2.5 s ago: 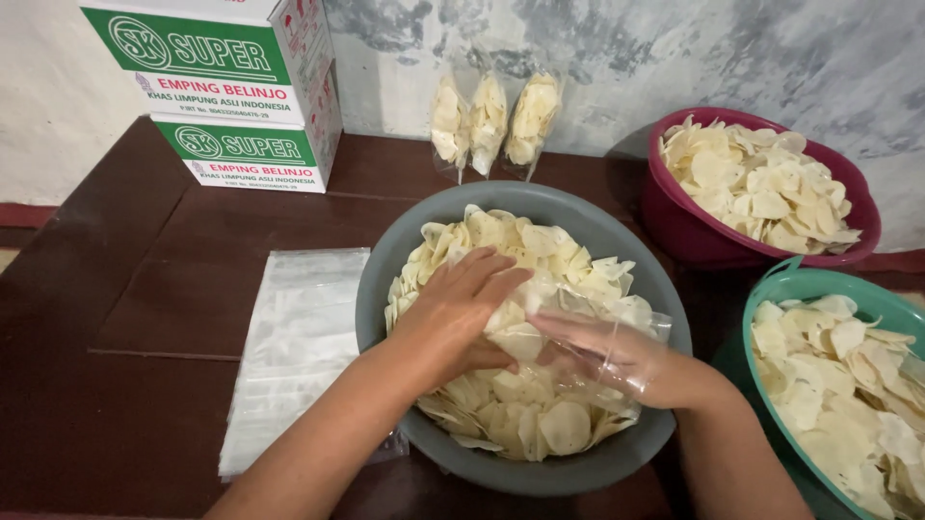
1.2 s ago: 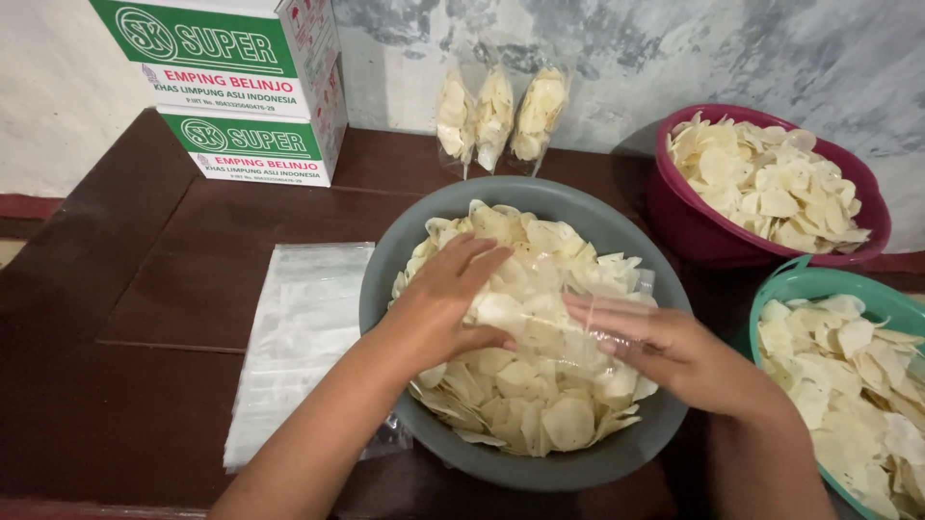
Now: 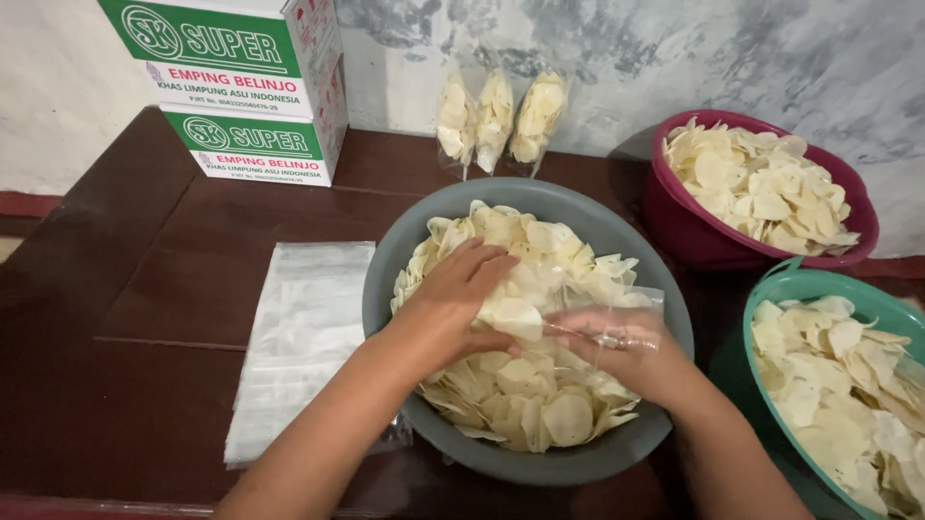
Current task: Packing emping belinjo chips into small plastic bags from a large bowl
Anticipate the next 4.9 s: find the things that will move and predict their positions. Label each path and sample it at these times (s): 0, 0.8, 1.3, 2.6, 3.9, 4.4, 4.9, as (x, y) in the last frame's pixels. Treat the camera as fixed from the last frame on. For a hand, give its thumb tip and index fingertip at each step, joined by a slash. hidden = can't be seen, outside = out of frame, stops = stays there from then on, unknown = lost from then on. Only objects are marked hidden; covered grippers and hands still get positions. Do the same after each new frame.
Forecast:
clear plastic bag with chips: (564, 318) (570, 321) (570, 319) (533, 235) (548, 287) (553, 306) (559, 314)
left hand: (515, 360)/(516, 261) (516, 355)/(524, 262) (517, 360)/(528, 263) (505, 305)/(467, 215) (504, 334)/(505, 246) (501, 350)/(511, 260) (504, 357)/(521, 268)
right hand: (565, 347)/(555, 332) (583, 358)/(547, 299) (587, 343)/(545, 305) (684, 266)/(677, 245) (592, 308)/(578, 282) (573, 324)/(558, 312) (562, 343)/(548, 337)

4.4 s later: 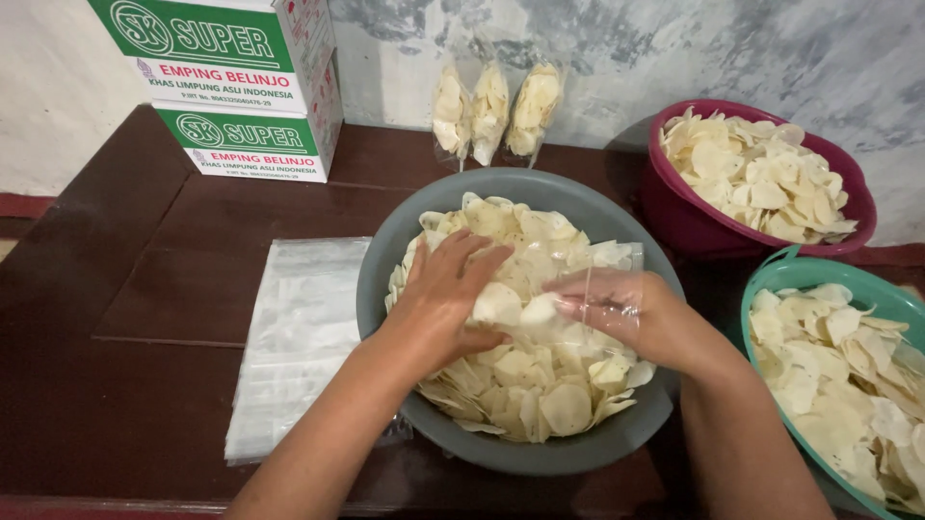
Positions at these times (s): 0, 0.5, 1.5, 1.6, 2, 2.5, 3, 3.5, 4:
clear plastic bag with chips: (549, 296) (555, 304) (559, 303) (560, 299) (555, 308) (562, 311) (559, 312) (559, 318) (556, 306)
left hand: (498, 341)/(507, 251) (501, 348)/(517, 259) (507, 346)/(519, 256) (510, 344)/(516, 253) (506, 351)/(522, 264) (520, 359)/(519, 262) (519, 357)/(515, 256) (515, 359)/(502, 252) (506, 372)/(514, 264)
right hand: (569, 313)/(555, 301) (559, 333)/(545, 326) (597, 345)/(560, 310) (603, 333)/(576, 310) (571, 349)/(544, 321) (589, 348)/(549, 309) (568, 337)/(537, 318) (604, 355)/(559, 315) (579, 336)/(539, 289)

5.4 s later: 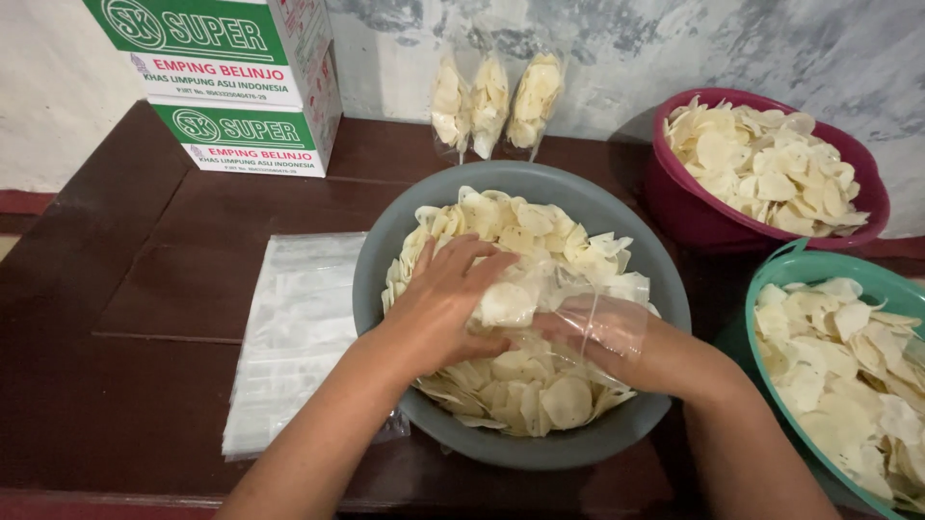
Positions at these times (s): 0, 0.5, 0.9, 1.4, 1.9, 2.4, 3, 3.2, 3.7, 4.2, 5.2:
clear plastic bag with chips: (556, 306) (553, 303) (552, 306) (553, 308) (552, 304) (555, 313) (548, 305) (548, 289) (544, 270) (525, 215) (525, 224)
left hand: (505, 347)/(512, 260) (507, 344)/(507, 252) (503, 348)/(510, 257) (511, 347)/(503, 255) (513, 332)/(512, 265) (505, 365)/(513, 263) (505, 351)/(515, 259) (495, 322)/(510, 250) (498, 308)/(509, 224) (479, 255)/(463, 189) (481, 264)/(464, 198)
right hand: (569, 340)/(539, 323) (617, 356)/(587, 318) (590, 356)/(544, 314) (605, 355)/(569, 336) (595, 346)/(555, 323) (584, 360)/(541, 327) (573, 338)/(532, 318) (566, 318)/(525, 294) (574, 288)/(528, 260) (653, 267)/(618, 277) (549, 291)/(540, 267)

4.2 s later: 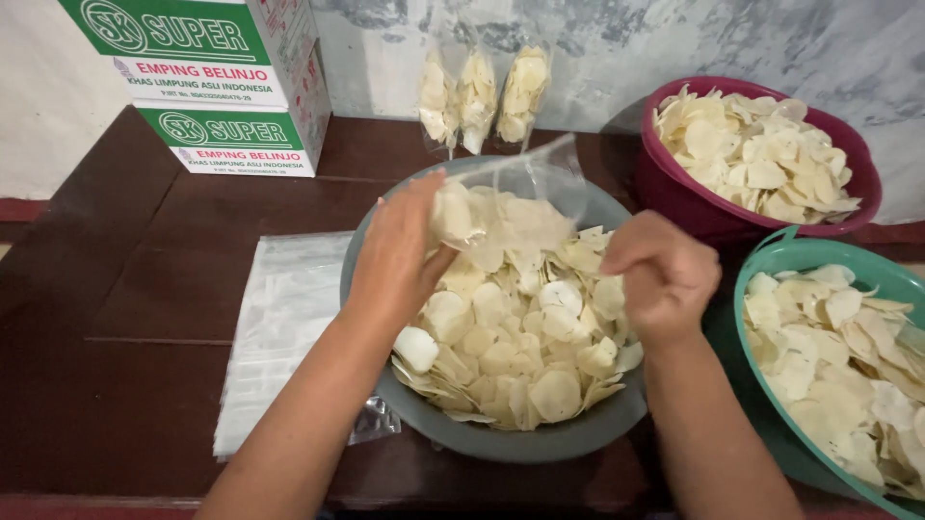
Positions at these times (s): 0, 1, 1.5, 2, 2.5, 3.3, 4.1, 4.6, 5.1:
clear plastic bag with chips: (506, 207) (507, 216) (509, 228) (501, 217) (507, 228) (504, 227) (492, 223) (497, 218) (497, 226)
left hand: (462, 247)/(443, 182) (465, 256)/(445, 191) (459, 280)/(453, 199) (469, 259)/(443, 190) (470, 272)/(448, 203) (468, 268)/(448, 203) (456, 267)/(441, 197) (463, 263)/(442, 194) (464, 275)/(441, 205)
right hand: (633, 254)/(597, 265) (532, 281)/(524, 258) (564, 241)/(563, 221) (557, 263)/(552, 254) (520, 292)/(517, 270) (587, 239)/(563, 208) (582, 220)/(602, 196) (538, 268)/(548, 244) (599, 217)/(596, 196)

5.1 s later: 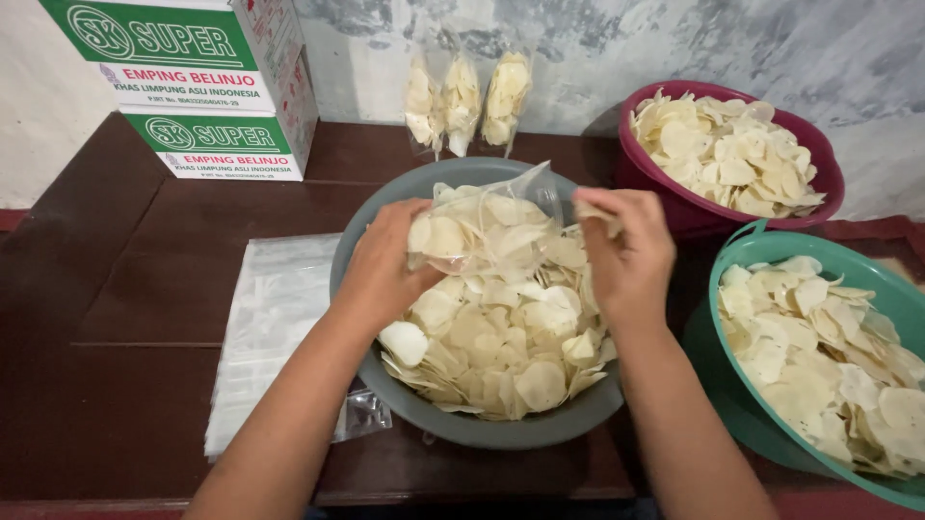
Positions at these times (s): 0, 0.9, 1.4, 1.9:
clear plastic bag with chips: (484, 224) (495, 260) stops
pale emping chip: (596, 215) (488, 260) hidden hidden
left hand: (452, 272)/(429, 205) (444, 294)/(443, 223) (461, 307)/(462, 236) (456, 305)/(454, 234)
right hand: (582, 214)/(578, 193) (555, 294)/(513, 266) (542, 300)/(537, 305) (542, 311)/(539, 294)

